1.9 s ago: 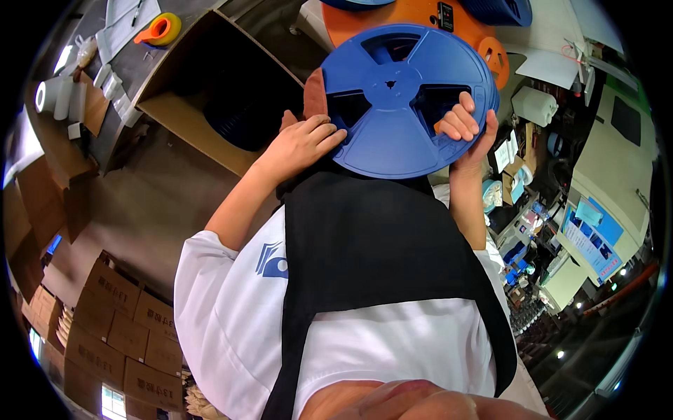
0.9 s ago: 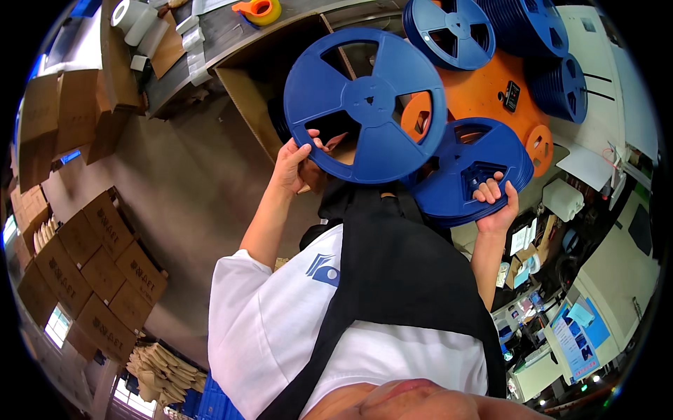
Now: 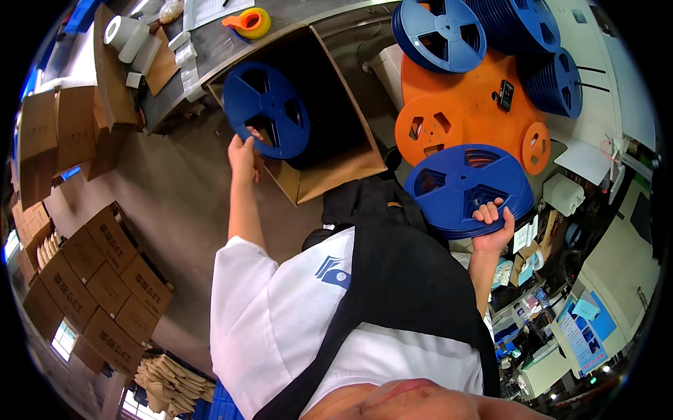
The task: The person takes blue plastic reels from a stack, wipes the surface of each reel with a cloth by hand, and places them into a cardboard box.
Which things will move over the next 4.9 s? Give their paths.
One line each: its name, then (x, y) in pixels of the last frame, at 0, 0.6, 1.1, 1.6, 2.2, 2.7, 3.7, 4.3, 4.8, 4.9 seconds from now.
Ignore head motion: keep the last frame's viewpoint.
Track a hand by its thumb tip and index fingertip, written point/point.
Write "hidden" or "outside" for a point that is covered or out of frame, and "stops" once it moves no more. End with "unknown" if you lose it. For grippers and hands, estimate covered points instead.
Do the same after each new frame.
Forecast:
brown cloth: (258, 163) (312, 141) (315, 135) (324, 149) (366, 130) (355, 160) (356, 154) (414, 166) (328, 127) (314, 126)
blue plastic reel: (268, 108) (299, 104) (302, 101) hidden hidden hidden hidden hidden hidden hidden
blue plastic reel: (464, 183) (465, 177) (462, 168) (468, 146) (460, 159) (403, 124) (411, 147) (418, 144) (425, 148) (427, 146)
left hand: (253, 136)/(252, 127) (305, 118)/(301, 112) (311, 114)/(307, 107) (325, 125)/(319, 112) (364, 194)/(397, 176) (346, 169)/(351, 159) (401, 211)/(419, 197) (437, 226)/(459, 226) (357, 138)/(375, 126) (316, 141)/(326, 122)
right hand: (506, 209)/(500, 201) (505, 205)/(497, 196) (503, 196)/(496, 187) (531, 211)/(521, 202) (532, 230)/(516, 223) (524, 178)/(508, 159) (484, 191)/(477, 172) (488, 195)/(480, 179) (494, 202)/(490, 183) (497, 204)/(491, 185)

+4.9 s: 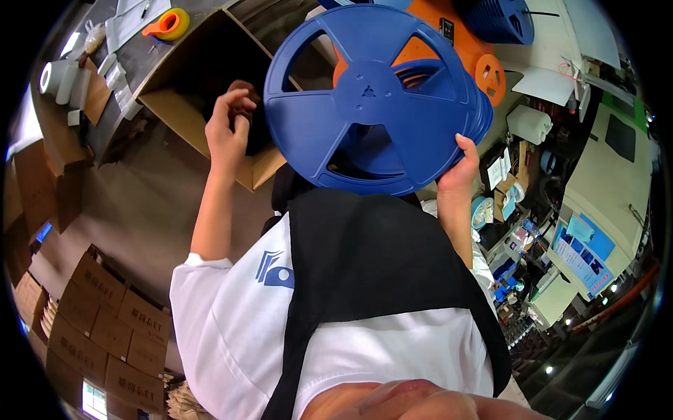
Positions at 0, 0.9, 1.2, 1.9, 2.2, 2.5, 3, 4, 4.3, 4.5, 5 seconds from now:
brown cloth: (242, 101) (266, 154) (257, 188) (247, 151) (251, 120) (258, 128) (277, 163) (253, 99) (259, 95) (258, 98) (236, 123)
blue plastic reel: (368, 92) (318, 83) (263, 97) (212, 113) (223, 88) (235, 88) hidden hidden hidden hidden (215, 93)
blue plastic reel: hidden (405, 102) (399, 108) (393, 108) (400, 113) (401, 113) (396, 109) (392, 112) (386, 110) (385, 106) (377, 100)
left hand: (247, 115)/(252, 93) (279, 144)/(280, 141) (245, 157)/(253, 154) (225, 130)/(230, 131) (238, 104)/(241, 105) (253, 104)/(242, 100) (290, 169)/(290, 169) (248, 99)/(239, 95) (250, 84)/(242, 84) (250, 86)/(242, 86) (221, 112)/(222, 108)
right hand: (459, 137)/(447, 119) (456, 101)/(440, 89) (454, 112)/(445, 103) (443, 119)/(437, 108) (449, 129)/(444, 118) (448, 130)/(442, 119) (444, 124)/(439, 112) (437, 99)/(425, 102) (439, 93)/(425, 95) (436, 86)/(421, 89) (421, 78)/(409, 80)

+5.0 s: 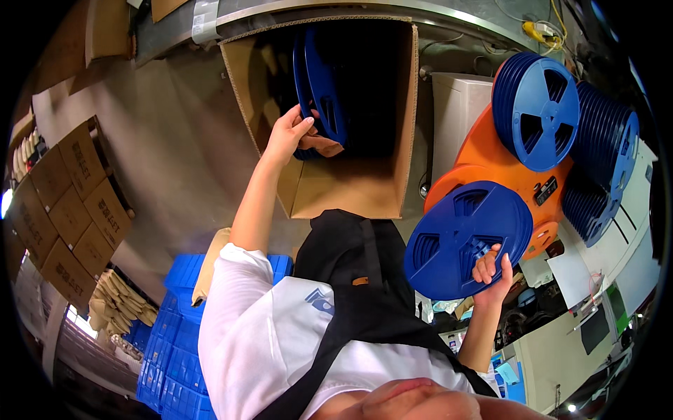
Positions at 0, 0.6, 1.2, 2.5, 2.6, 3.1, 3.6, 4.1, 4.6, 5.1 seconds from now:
brown cloth: (321, 144) (330, 147) (338, 168) (474, 288) (461, 272) (386, 251) (354, 278) (341, 248) (313, 138) (333, 134)
blue plastic reel: (462, 236) (461, 240) (459, 239) (473, 283) (470, 285) (488, 287) (437, 217) (404, 176) (308, 97) (331, 94)
blue plastic reel: hidden hidden hidden hidden hidden hidden (521, 281) (496, 266) (484, 272) (478, 278)
left hand: (313, 119)/(316, 113) (319, 122)/(325, 116) (337, 171)/(325, 157) (424, 290)/(461, 297) (408, 276)/(442, 278) (381, 276)/(410, 282) (330, 262)/(341, 244) (316, 226)/(324, 209) (304, 116)/(306, 112) (330, 113)/(332, 108)
right hand: (506, 254)/(497, 247) (501, 262)/(493, 253) (495, 258)/(488, 249) (511, 340)/(495, 331) (513, 339)/(497, 330) (544, 330)/(529, 324) (548, 306)/(539, 295) (535, 298)/(524, 287) (514, 309)/(505, 297) (504, 315)/(497, 302)

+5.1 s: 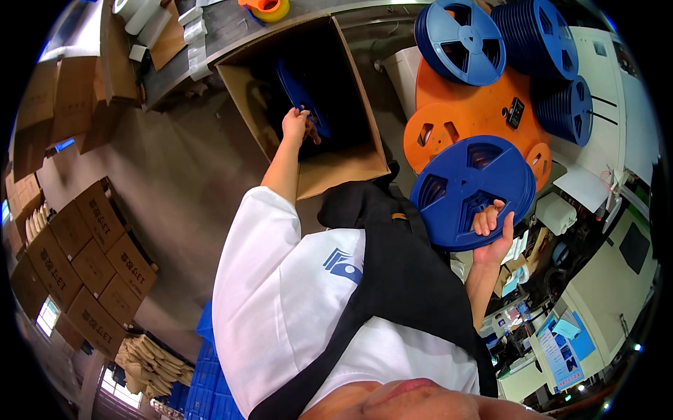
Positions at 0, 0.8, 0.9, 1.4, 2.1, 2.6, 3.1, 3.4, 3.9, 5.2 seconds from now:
brown cloth: (312, 130) (355, 103) (377, 127) (369, 167) (350, 174) (350, 175) (329, 175) (325, 178) (309, 175) hidden
blue plastic reel: (468, 186) (464, 148) (461, 147) (442, 126) (402, 109) (393, 103) (355, 108) (342, 112) (290, 128) hidden
blue plastic reel: hidden hidden hidden (475, 154) (473, 164) (463, 166) (459, 159) (454, 160) (455, 165) (473, 121)
left hand: (305, 113)/(306, 110) (356, 152)/(366, 117) (363, 191)/(398, 166) (353, 181)/(368, 169) (330, 163)/(337, 150) (327, 165)/(335, 151) (314, 169)/(317, 157) (310, 173)/(312, 162) (296, 155)/(296, 149) (317, 141)/(312, 141)
right hand: (513, 212)/(499, 201) (535, 216)/(522, 203) (535, 213)/(520, 199) (542, 179)/(512, 153) (506, 165)/(488, 156) (505, 168)/(485, 162) (512, 168)/(492, 162) (507, 166)/(487, 161) (506, 176)/(486, 170) (529, 182)/(511, 166)

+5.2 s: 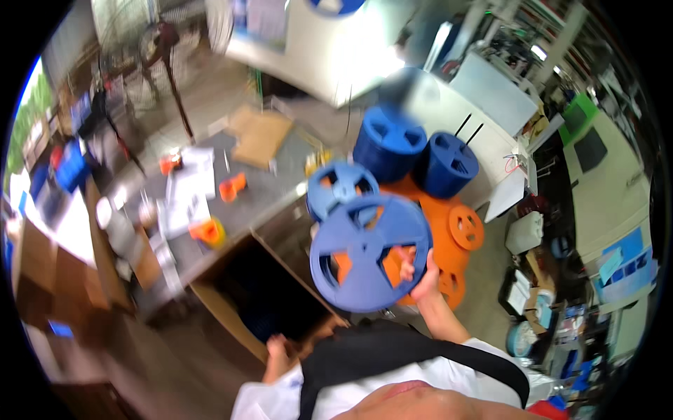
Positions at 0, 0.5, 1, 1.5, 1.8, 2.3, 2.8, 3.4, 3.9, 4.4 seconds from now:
brown cloth: hidden hidden (298, 290) (265, 348) (293, 270) (345, 283) (342, 332) (303, 325) (350, 315) (317, 321)
blue plastic reel: (367, 249) (370, 256) (396, 236) (469, 260) (469, 211) (405, 232) (389, 258) (368, 263) (354, 295) (356, 288)
left hand: (287, 334)/(284, 335) (278, 300)/(279, 300) (292, 284)/(286, 275) (256, 341)/(244, 330) (283, 264)/(271, 249) (340, 304)/(356, 284) (347, 320)/(351, 307) (301, 321)/(292, 301) (365, 340)/(375, 319) (328, 342)/(331, 325)
right hand: (436, 249)/(414, 253) (419, 253)/(403, 257) (455, 249)/(440, 252) (525, 279)/(508, 279) (523, 256)/(506, 247) (485, 238)/(469, 240) (471, 250)/(448, 246) (454, 251)/(437, 263) (430, 266)/(415, 281) (429, 258)/(411, 267)

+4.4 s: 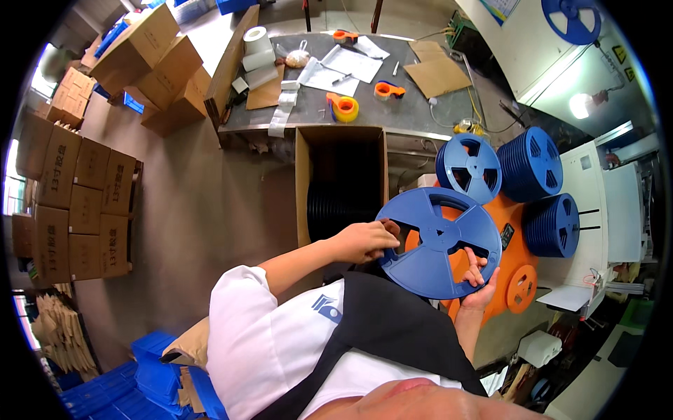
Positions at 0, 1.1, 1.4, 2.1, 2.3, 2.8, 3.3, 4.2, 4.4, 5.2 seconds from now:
brown cloth: (389, 231) (353, 254) (351, 252) (318, 223) (324, 209) (327, 222) (362, 182) (377, 221) (376, 223) (346, 257)
blue plastic reel: (439, 234) (398, 193) (398, 194) (318, 189) (325, 182) (327, 194) hidden hidden hidden hidden
blue plastic reel: hidden (452, 244) (452, 246) (446, 259) (447, 266) (459, 257) (455, 226) (452, 224) (450, 220) (393, 198)
left hand: (380, 255)/(397, 244) (336, 227)/(345, 225) (338, 226)/(346, 224) (313, 205)/(316, 204) (320, 192)/(322, 193) (324, 204)/(324, 204) (350, 179)/(355, 166) (383, 257)/(404, 244) (386, 243)/(399, 233) (344, 229)/(350, 227)
right hand: (501, 266)/(485, 259) (499, 256)/(478, 248) (499, 257)/(479, 250) (494, 274)/(476, 266) (494, 283)/(476, 274) (505, 283)/(489, 271) (512, 275)/(493, 269) (516, 258)/(497, 249) (526, 240)/(490, 221) (485, 257)/(473, 250)

